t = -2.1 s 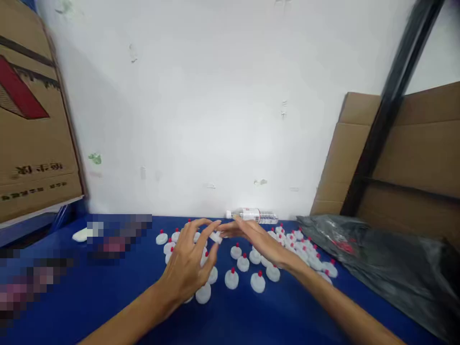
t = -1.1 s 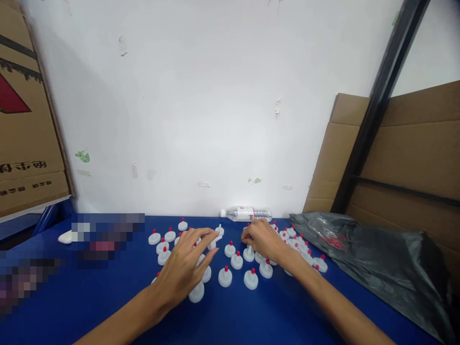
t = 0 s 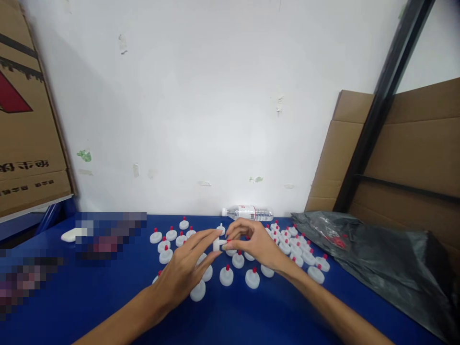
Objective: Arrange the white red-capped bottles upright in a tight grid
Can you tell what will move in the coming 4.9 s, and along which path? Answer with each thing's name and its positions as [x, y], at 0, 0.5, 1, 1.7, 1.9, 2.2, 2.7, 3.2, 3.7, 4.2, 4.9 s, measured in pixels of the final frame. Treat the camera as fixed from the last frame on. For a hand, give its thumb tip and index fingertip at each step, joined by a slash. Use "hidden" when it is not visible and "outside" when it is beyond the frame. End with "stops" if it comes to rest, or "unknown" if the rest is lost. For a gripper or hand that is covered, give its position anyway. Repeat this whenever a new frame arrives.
white cap with red tip: [218, 245] [224, 245] [242, 216] [240, 238] hidden hidden hidden hidden hidden hidden hidden
white cap with red tip: [221, 229] [221, 229] [221, 229] [221, 229] [221, 229] [219, 231] [211, 234] [214, 240] [214, 240] [216, 241] [229, 239]
left hand: [216, 253]/[221, 233] [221, 260]/[230, 243] [209, 255]/[225, 241] [208, 254]/[226, 245] [208, 253]/[225, 242] [205, 250]/[222, 236] [210, 241]/[217, 226] [212, 245]/[220, 232] [213, 247]/[222, 234] [215, 249]/[222, 231] [217, 259]/[228, 247]
right hand: [223, 246]/[226, 238] [232, 259]/[215, 237] [239, 220]/[237, 208] [233, 232]/[236, 237] [231, 230]/[228, 230] [215, 226]/[218, 237] [238, 213]/[218, 220] [243, 237]/[244, 240] [241, 235]/[239, 239] [226, 236]/[224, 235] [231, 254]/[218, 233]

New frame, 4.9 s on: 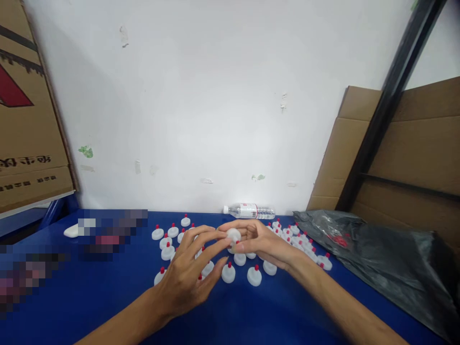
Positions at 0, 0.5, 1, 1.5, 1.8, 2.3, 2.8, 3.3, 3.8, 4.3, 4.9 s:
white cap with red tip: [233, 237] [250, 229] hidden hidden hidden hidden hidden hidden hidden hidden hidden
white cap with red tip: [251, 252] [251, 252] [251, 252] [251, 252] [251, 252] [251, 252] [251, 252] [231, 232] [221, 240] [220, 246] [252, 238]
left hand: [220, 256]/[231, 245] [214, 258]/[232, 252] [213, 258]/[231, 254] [215, 258]/[231, 256] [215, 260]/[231, 258] [214, 258]/[230, 258] [215, 258]/[231, 259] [222, 250]/[222, 226] [231, 253]/[226, 231] [231, 259]/[227, 240] [183, 222]/[177, 213]
right hand: [234, 252]/[221, 230] [241, 221]/[244, 224] [250, 222]/[252, 232] [248, 227]/[257, 241] [256, 230]/[251, 232] [251, 226]/[246, 225] [251, 250]/[250, 248] [236, 232]/[232, 231] [230, 250]/[221, 250] [225, 255]/[218, 255] [249, 235]/[247, 235]

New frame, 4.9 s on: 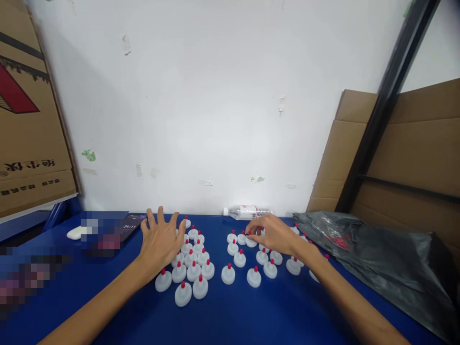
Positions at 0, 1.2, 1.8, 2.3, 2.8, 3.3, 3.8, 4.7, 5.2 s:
white cap with red tip: [228, 275] [228, 275] [228, 291] stops
white cap with red tip: [254, 278] [252, 278] [245, 296] [244, 300] stops
white cap with red tip: [270, 269] [266, 280] [261, 295] [262, 301] stops
white cap with red tip: [201, 287] [205, 301] [210, 307] stops
white cap with red tip: [183, 294] [186, 311] [190, 321] stops
white cap with red tip: [163, 281] [166, 286] [169, 292] stops
white cap with red tip: [179, 273] [180, 292] [184, 299] stops
white cap with red tip: [193, 272] [196, 284] [200, 291] stops
white cap with red tip: [208, 270] [211, 278] [215, 282] stops
white cap with red tip: [293, 266] [290, 284] [297, 308] stops
white cap with red tip: hidden [315, 279] [300, 288] stops
left hand: [184, 224]/[178, 215] [205, 233]/[205, 221] [205, 231]/[208, 218] [205, 231]/[207, 219] [205, 230]/[208, 219] [204, 229]/[208, 219] [203, 227]/[208, 219] [189, 215]/[200, 219] [189, 216]/[201, 220]
right hand: [248, 236]/[247, 236] [272, 206]/[258, 224] [269, 205]/[252, 219] [266, 206]/[250, 218] [249, 224]/[250, 229] [240, 268]/[239, 274] [237, 269]/[238, 272] [248, 218]/[249, 221] [256, 217]/[253, 218]

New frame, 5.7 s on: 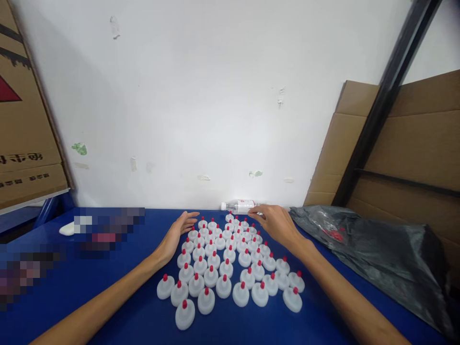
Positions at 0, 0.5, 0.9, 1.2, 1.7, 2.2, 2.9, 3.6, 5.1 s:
white cap with red tip: [259, 294] [259, 294] [259, 294] [259, 294] [259, 294] [259, 294] [259, 294] [259, 294] [249, 288]
white cap with red tip: [282, 280] [282, 280] [282, 280] [275, 262] [210, 229] [212, 234] [266, 243] hidden hidden
left hand: [187, 210]/[198, 214] [188, 211]/[199, 215] [188, 211]/[199, 216] [184, 209]/[195, 211] [214, 235]/[219, 219] [222, 248]/[225, 225] [195, 219]/[206, 218] [189, 217]/[203, 220] [204, 229]/[205, 219]
right hand: [252, 214]/[249, 215] [275, 242]/[272, 243] [284, 271]/[278, 276] [280, 260]/[275, 260] [220, 232]/[211, 235] [222, 239]/[212, 245] [263, 241]/[261, 235] [277, 267]/[275, 268] [251, 289]/[246, 246]

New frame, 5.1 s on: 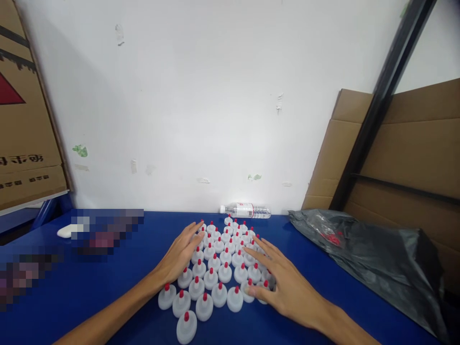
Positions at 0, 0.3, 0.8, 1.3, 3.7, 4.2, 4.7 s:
white cap with red tip: [167, 296] [167, 296] [167, 296] [161, 278] hidden hidden hidden
left hand: [204, 232]/[204, 222] [205, 229]/[206, 220] [193, 219]/[201, 215] [188, 218]/[197, 221] [184, 220]/[188, 218] [195, 244]/[199, 241] [191, 249]/[195, 250]
right hand: [250, 293]/[246, 250] [236, 270]/[235, 239] outside/[166, 319] [196, 281]/[188, 269] unknown

